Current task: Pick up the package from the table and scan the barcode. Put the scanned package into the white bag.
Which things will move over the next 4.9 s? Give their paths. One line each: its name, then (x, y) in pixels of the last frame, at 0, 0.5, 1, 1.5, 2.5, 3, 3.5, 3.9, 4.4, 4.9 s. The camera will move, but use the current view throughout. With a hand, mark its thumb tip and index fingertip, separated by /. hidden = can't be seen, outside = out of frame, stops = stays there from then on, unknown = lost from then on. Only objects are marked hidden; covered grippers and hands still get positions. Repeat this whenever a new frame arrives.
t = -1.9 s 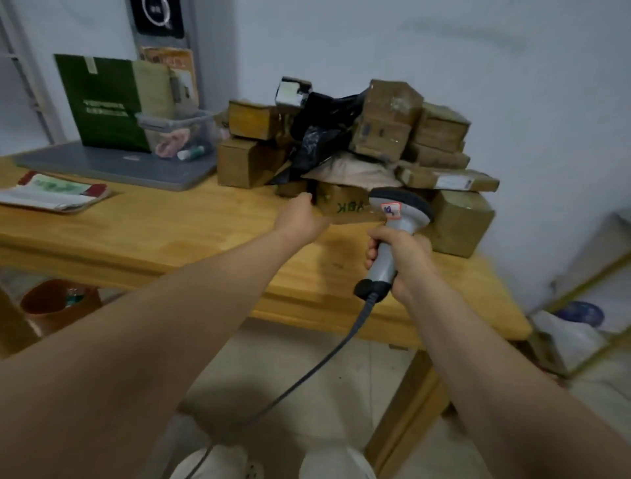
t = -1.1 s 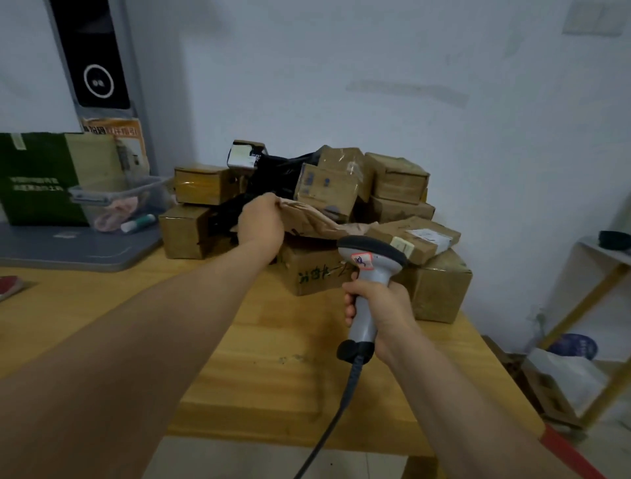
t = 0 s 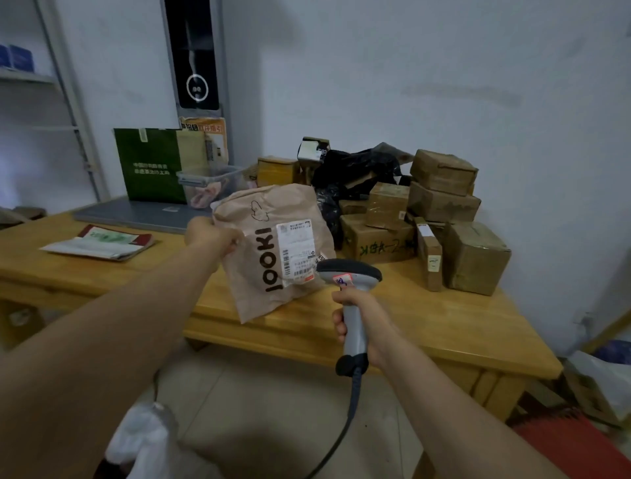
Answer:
grey handheld barcode scanner: (352, 304) (335, 316) (326, 319) (324, 318) (186, 380) (182, 403) (314, 316) (318, 314) (258, 322) (235, 329)
tan JOOKI mailer bag: (276, 247) (266, 248) (266, 247) (266, 247) (75, 314) outside outside outside stops
cardboard box with red-marked white label: (407, 158) (407, 158) (407, 158) (407, 158) (407, 158) (407, 158) (278, 251) (274, 250) (186, 268) (159, 283)
left hand: (241, 237)/(232, 233) (228, 230)/(217, 225) (229, 232)/(220, 226) (230, 234)/(221, 227) outside (51, 447)/(35, 458) (255, 280)/(221, 243) (253, 262)/(248, 246) (186, 225)/(176, 218) (169, 234)/(157, 227)
right hand: (326, 302)/(332, 308) (304, 314)/(317, 317) (297, 307)/(308, 313) (294, 305)/(306, 313) (146, 387)/(150, 386) (151, 411)/(155, 412) (285, 321)/(289, 316) (290, 320)/(294, 313) (233, 341)/(245, 340) (209, 352)/(221, 350)

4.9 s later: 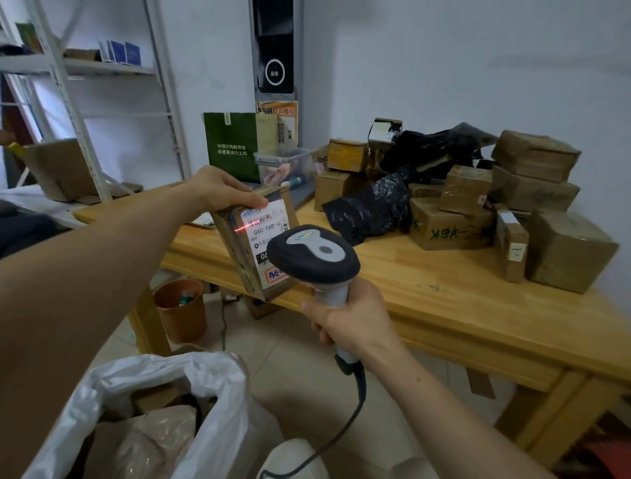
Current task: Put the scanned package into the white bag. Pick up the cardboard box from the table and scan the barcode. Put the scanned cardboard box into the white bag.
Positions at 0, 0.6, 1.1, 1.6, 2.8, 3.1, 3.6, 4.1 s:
grey handheld barcode scanner: (327, 284) (313, 287) (255, 344) (298, 331) (418, 269) (424, 286) (422, 303) (396, 290)
cardboard box with red-marked white label: (258, 242) (246, 248) (134, 385) (167, 439) hidden hidden hidden hidden
black plastic mailer with white label: (370, 209) (370, 209) (370, 209) (370, 209) (373, 211) (364, 238) (359, 224) (325, 222)
left hand: (265, 201)/(254, 195) (252, 207)/(240, 202) (132, 338)/(109, 357) (180, 356)/(176, 366) (353, 245)/(355, 246) (365, 295)/(364, 269) (344, 202)/(349, 198) (347, 165)/(344, 158)
right hand: (304, 301)/(316, 300) (288, 305)/(300, 302) (230, 363)/(239, 360) (273, 343)/(281, 343) (395, 269)/(400, 267) (397, 287)/(404, 286) (393, 306)/(400, 307) (375, 307)/(385, 304)

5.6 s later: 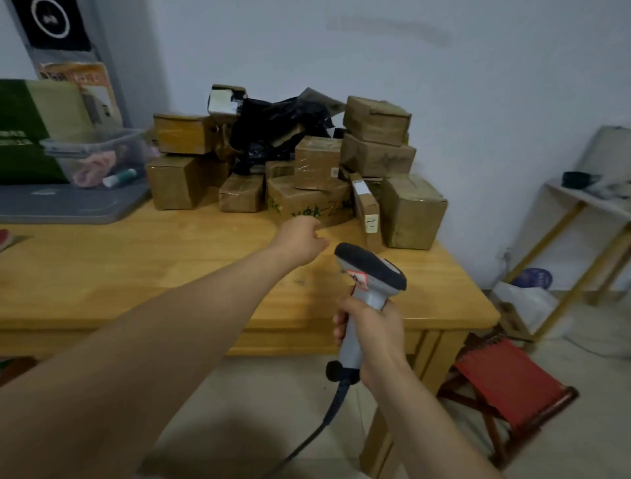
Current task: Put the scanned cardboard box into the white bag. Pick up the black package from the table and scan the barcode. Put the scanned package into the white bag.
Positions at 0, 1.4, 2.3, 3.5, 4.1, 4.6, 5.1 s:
grey handheld barcode scanner: (365, 299) (352, 327) (274, 339) outside outside outside outside
flat cardboard box printed Happy: (366, 211) (283, 275) (201, 248) outside stops
left hand: (329, 237)/(317, 220) (268, 307)/(232, 250) (167, 310)/(122, 211) outside/(56, 478) outside unknown
right hand: (336, 301)/(342, 299) (319, 336)/(324, 334) (239, 360)/(247, 381) outside outside outside outside

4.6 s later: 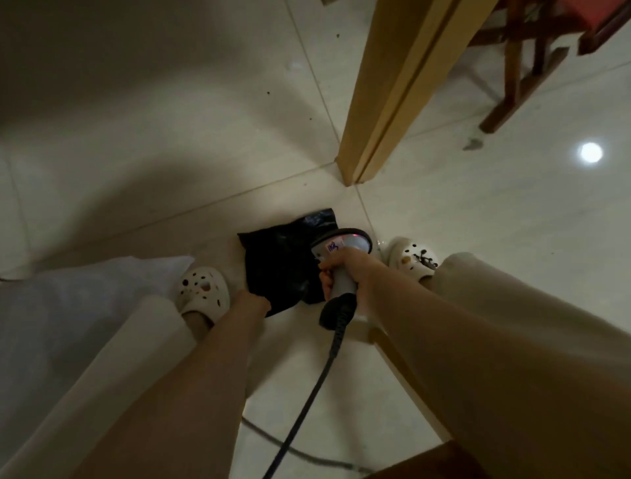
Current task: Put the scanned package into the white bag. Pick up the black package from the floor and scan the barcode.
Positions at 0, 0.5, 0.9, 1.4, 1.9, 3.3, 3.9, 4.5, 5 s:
grey handheld barcode scanner: (341, 267) (327, 266) (330, 260) (376, 261) hidden hidden hidden hidden hidden
black plastic mailer with white label: (286, 262) (286, 262) (285, 253) (282, 284) hidden hidden hidden hidden hidden
right hand: (323, 270)/(326, 272) (308, 270)/(311, 273) (311, 264)/(313, 266) (338, 270)/(351, 279) unknown

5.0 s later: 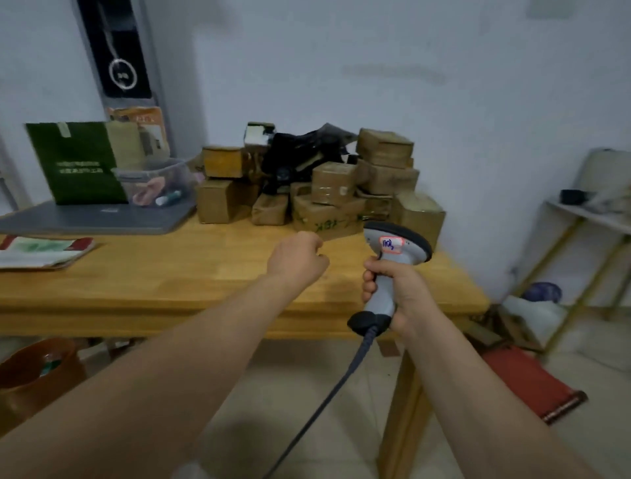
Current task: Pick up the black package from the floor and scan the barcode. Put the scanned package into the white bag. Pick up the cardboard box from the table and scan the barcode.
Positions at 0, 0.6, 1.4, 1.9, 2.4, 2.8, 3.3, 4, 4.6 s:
grey handheld barcode scanner: (389, 267) (469, 253) (433, 297) (282, 311) (155, 309) (90, 325) (75, 424) (102, 474) outside
cube-shaped taped cardboard box: (419, 217) (416, 229) (361, 245) (240, 234) (145, 245) (72, 265) outside outside outside
left hand: (320, 255)/(320, 242) (444, 206)/(424, 199) (368, 233)/(348, 227) (203, 265)/(187, 239) (87, 281)/(66, 258) (2, 307)/outside outside outside outside
right hand: (358, 267)/(365, 269) (443, 248)/(451, 249) (402, 291)/(409, 289) (243, 318)/(256, 323) (116, 326)/(129, 325) (45, 345)/(56, 346) (30, 459)/(36, 455) outside outside

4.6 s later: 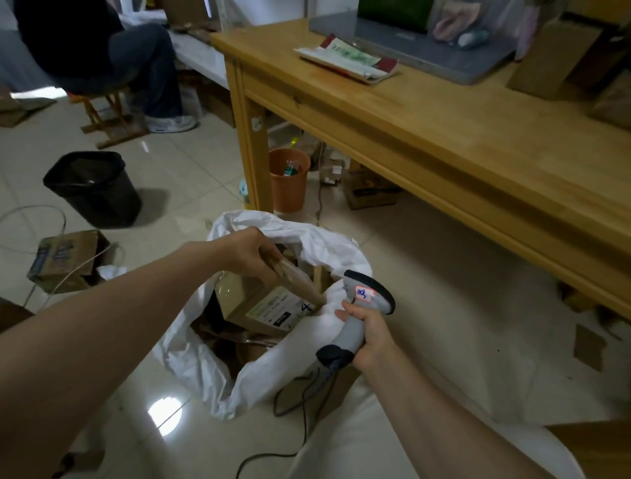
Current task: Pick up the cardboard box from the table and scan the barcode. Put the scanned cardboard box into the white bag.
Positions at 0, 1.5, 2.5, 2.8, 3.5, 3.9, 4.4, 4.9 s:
grey handheld barcode scanner: (359, 313) outside outside outside outside outside outside outside
small cardboard box with handwritten label: outside outside outside outside outside (609, 95) (583, 93) (553, 89)
left hand: (276, 279)/(284, 261) outside outside outside outside/(604, 131) (607, 124)/(561, 106) (584, 121)/(531, 103) (551, 113)/(493, 93)
right hand: (333, 309)/(335, 311) outside outside outside outside outside outside outside

